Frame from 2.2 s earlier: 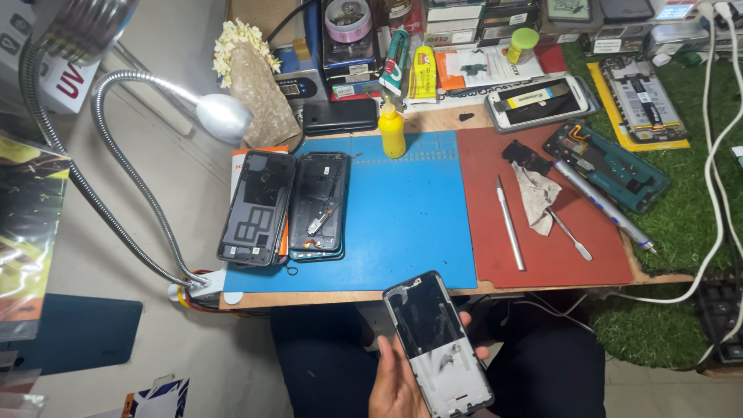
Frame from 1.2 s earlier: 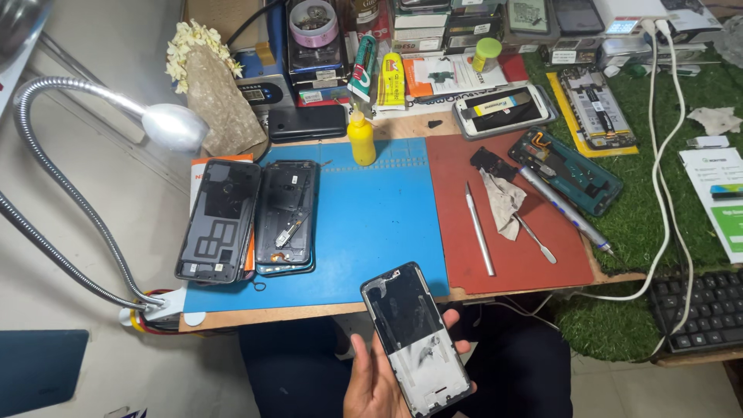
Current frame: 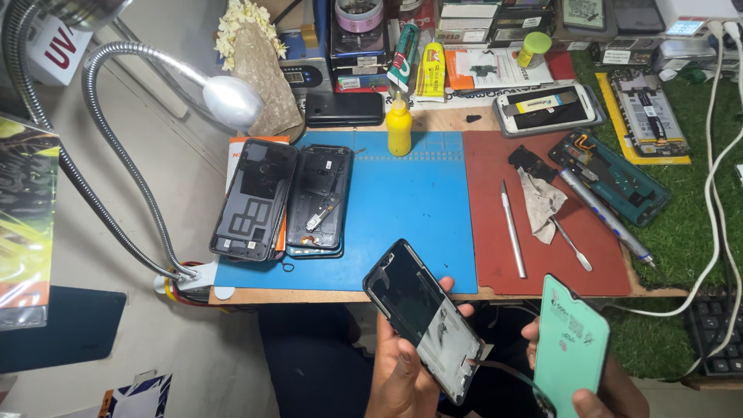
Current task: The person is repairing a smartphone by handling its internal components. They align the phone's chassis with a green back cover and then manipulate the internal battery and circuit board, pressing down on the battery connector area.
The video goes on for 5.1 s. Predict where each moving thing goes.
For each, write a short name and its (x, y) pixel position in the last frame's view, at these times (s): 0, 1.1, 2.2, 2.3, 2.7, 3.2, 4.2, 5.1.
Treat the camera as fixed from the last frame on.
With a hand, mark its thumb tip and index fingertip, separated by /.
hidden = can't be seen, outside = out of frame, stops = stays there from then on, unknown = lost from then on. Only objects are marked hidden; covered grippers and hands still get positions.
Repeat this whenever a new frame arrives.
smartphone chassis with battery and circuit board: (425, 322) (417, 325) (441, 341) (446, 345) (453, 346) (449, 347) stops
phone display panel with green backing: (570, 348) (524, 364) (533, 349) (536, 348) (522, 343) (503, 347) (487, 345) (485, 336)
left hand: (407, 334)/(402, 275) (406, 340)/(398, 276) (462, 382)/(425, 287) (467, 390)/(434, 290) (479, 403)/(457, 304) (468, 391)/(447, 304) (471, 392)/(444, 311) (471, 393)/(449, 309)
right hand: (584, 378)/(567, 310) (540, 384)/(552, 313) (526, 397)/(552, 302) (529, 396)/(550, 303) (518, 384)/(534, 307) (504, 399)/(507, 335) (490, 389)/(495, 326) (478, 366)/(491, 313)

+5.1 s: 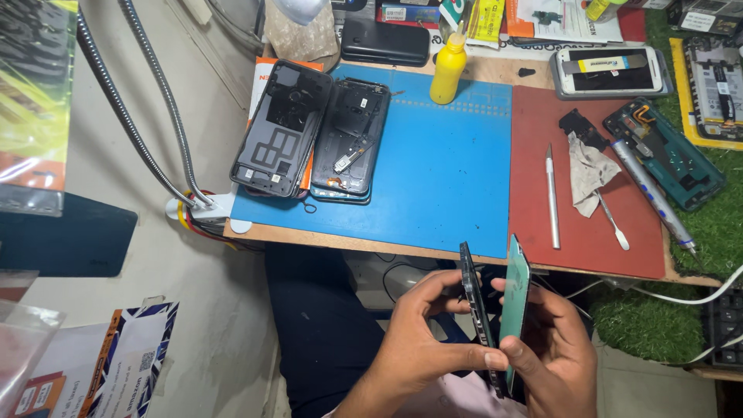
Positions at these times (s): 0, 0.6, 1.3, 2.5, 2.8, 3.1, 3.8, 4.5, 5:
smartphone chassis with battery and circuit board: (481, 320) (478, 312) (481, 312) (480, 307) (482, 307) (482, 307) (486, 314) (488, 319) (468, 310)
phone display panel with green backing: (514, 309) (519, 305) (508, 307) (492, 298) (488, 298) (488, 302) (490, 311) (490, 318) (488, 307)
left hand: (505, 364)/(483, 276) (497, 352)/(474, 271) (498, 346)/(483, 272) (501, 336)/(472, 263) (499, 333)/(468, 266) (498, 338)/(469, 269) (503, 353)/(476, 276) (502, 363)/(478, 281) (474, 321)/(494, 291)
right hand: (506, 337)/(522, 286) (510, 337)/(527, 286) (508, 335)/(516, 295) (501, 322)/(500, 298) (501, 317)/(495, 296) (506, 317)/(497, 300) (506, 325)/(499, 306) (502, 332)/(496, 311) (487, 331)/(491, 309)

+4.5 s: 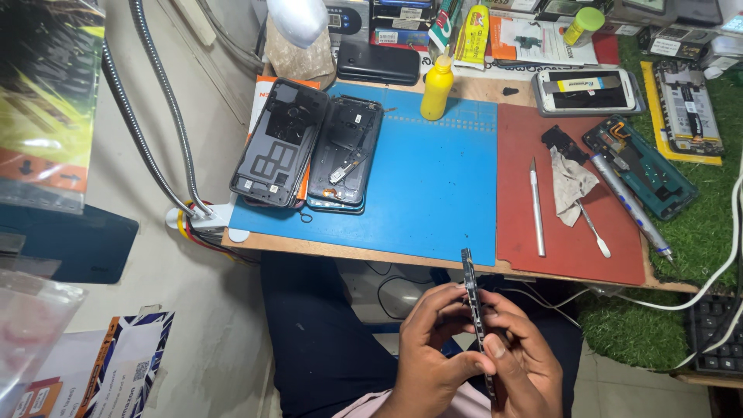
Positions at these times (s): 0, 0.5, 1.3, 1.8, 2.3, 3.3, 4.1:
smartphone chassis with battery and circuit board: (478, 325) (460, 317) (478, 347) (477, 353) (466, 375) (455, 386) (441, 351)
phone display panel with green backing: (481, 324) (478, 314) (482, 345) (479, 351) (469, 373) (457, 385) (442, 350)
left hand: (492, 366)/(468, 288) (465, 326)/(484, 298) (463, 332)/(484, 325) (461, 331)/(483, 331) (448, 342)/(466, 347) (429, 344)/(438, 344) (405, 303)/(414, 294)
right hand: (493, 338)/(486, 318) (479, 338)/(482, 316) (525, 296)/(508, 282) (518, 304)/(505, 289) (507, 333)/(487, 325) (487, 363)/(475, 346) (458, 378)/(458, 363)

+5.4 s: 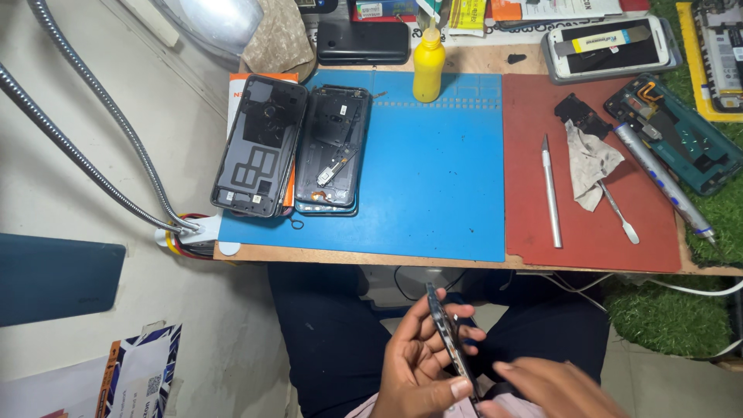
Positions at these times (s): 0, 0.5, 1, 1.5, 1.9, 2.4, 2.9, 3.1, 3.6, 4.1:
smartphone chassis with battery and circuit board: (453, 351) (442, 350) (465, 339) (482, 334) (480, 336) (472, 342) (472, 345) (472, 345) (473, 341) (495, 341)
phone display panel with green backing: (449, 352) (456, 346) (461, 340) (465, 333) (465, 336) (462, 341) (457, 346) (456, 346) (466, 342) (475, 339)
left hand: (460, 375)/(439, 289) (427, 366)/(438, 280) (475, 377)/(441, 275) (480, 378)/(434, 277) (476, 378)/(434, 277) (478, 389)/(436, 280) (474, 390)/(437, 283) (477, 388)/(437, 282) (481, 385)/(441, 279) (465, 349)/(434, 278)
right hand: (498, 406)/(504, 366) (595, 374)/(577, 353) (491, 401)/(489, 340) (500, 397)/(489, 344) (497, 388)/(486, 347) (502, 383)/(488, 350) (513, 391)/(488, 354) (535, 384)/(488, 354) (508, 377)/(484, 350) (493, 378)/(487, 346)

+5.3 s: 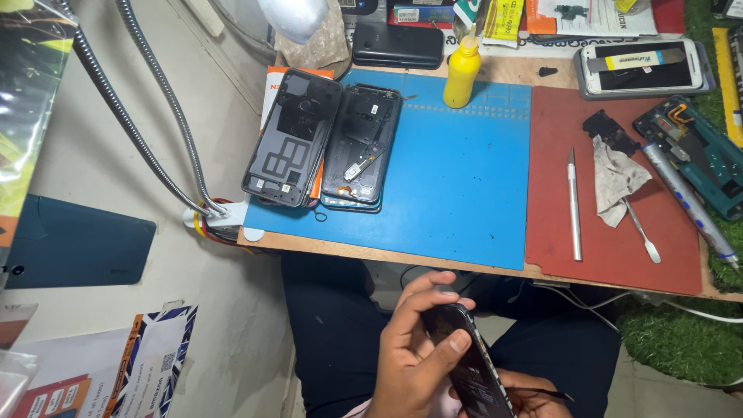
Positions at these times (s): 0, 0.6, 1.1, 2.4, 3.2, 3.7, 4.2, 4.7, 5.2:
smartphone chassis with battery and circuit board: (481, 360) (479, 359) (467, 327) (492, 346) (495, 346) (496, 346) (498, 348) (500, 352) (503, 358)
left hand: (465, 337)/(458, 299) (458, 334)/(446, 292) (439, 315)/(458, 281) (437, 324)/(492, 295) (445, 331)/(494, 300) (448, 333)/(496, 304) (447, 333)/(497, 306) (450, 333)/(500, 311) (461, 333)/(495, 319)
right hand: (489, 398)/(478, 372) (478, 400)/(475, 374) (470, 382)/(496, 338) (480, 355)/(485, 337) (477, 356)/(491, 333) (477, 358)/(488, 339) (478, 354)/(486, 335) (486, 356)/(486, 338) (502, 357)/(493, 335)

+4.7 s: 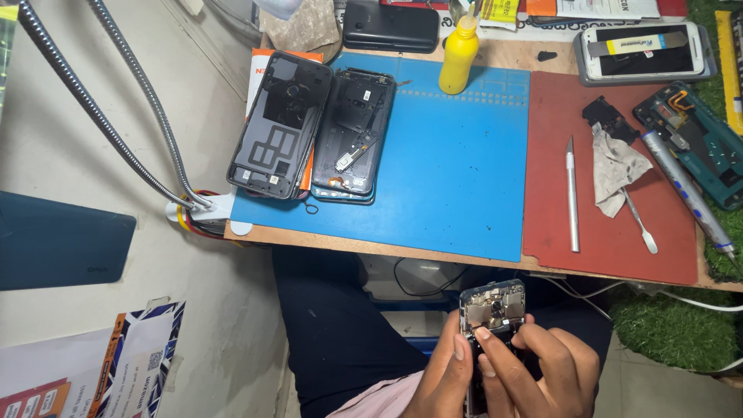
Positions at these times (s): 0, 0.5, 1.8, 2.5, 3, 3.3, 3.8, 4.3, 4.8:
smartphone chassis with battery and circuit board: (496, 348) (499, 354) (490, 367) (481, 370) stops
left hand: (445, 330)/(495, 306) (455, 330)/(491, 313) (464, 330)/(491, 319) (459, 330)/(480, 333) (457, 328)/(480, 332) (457, 327)/(481, 333) (455, 327)/(477, 338) (454, 328)/(478, 336) (443, 331)/(483, 320)
right hand: (482, 352)/(482, 333) (498, 353)/(488, 331) (511, 388)/(514, 378) (485, 413)/(489, 374) (479, 412)/(483, 376) (479, 409)/(485, 376) (475, 408)/(481, 374) (476, 412)/(483, 380) (482, 404)/(486, 383)

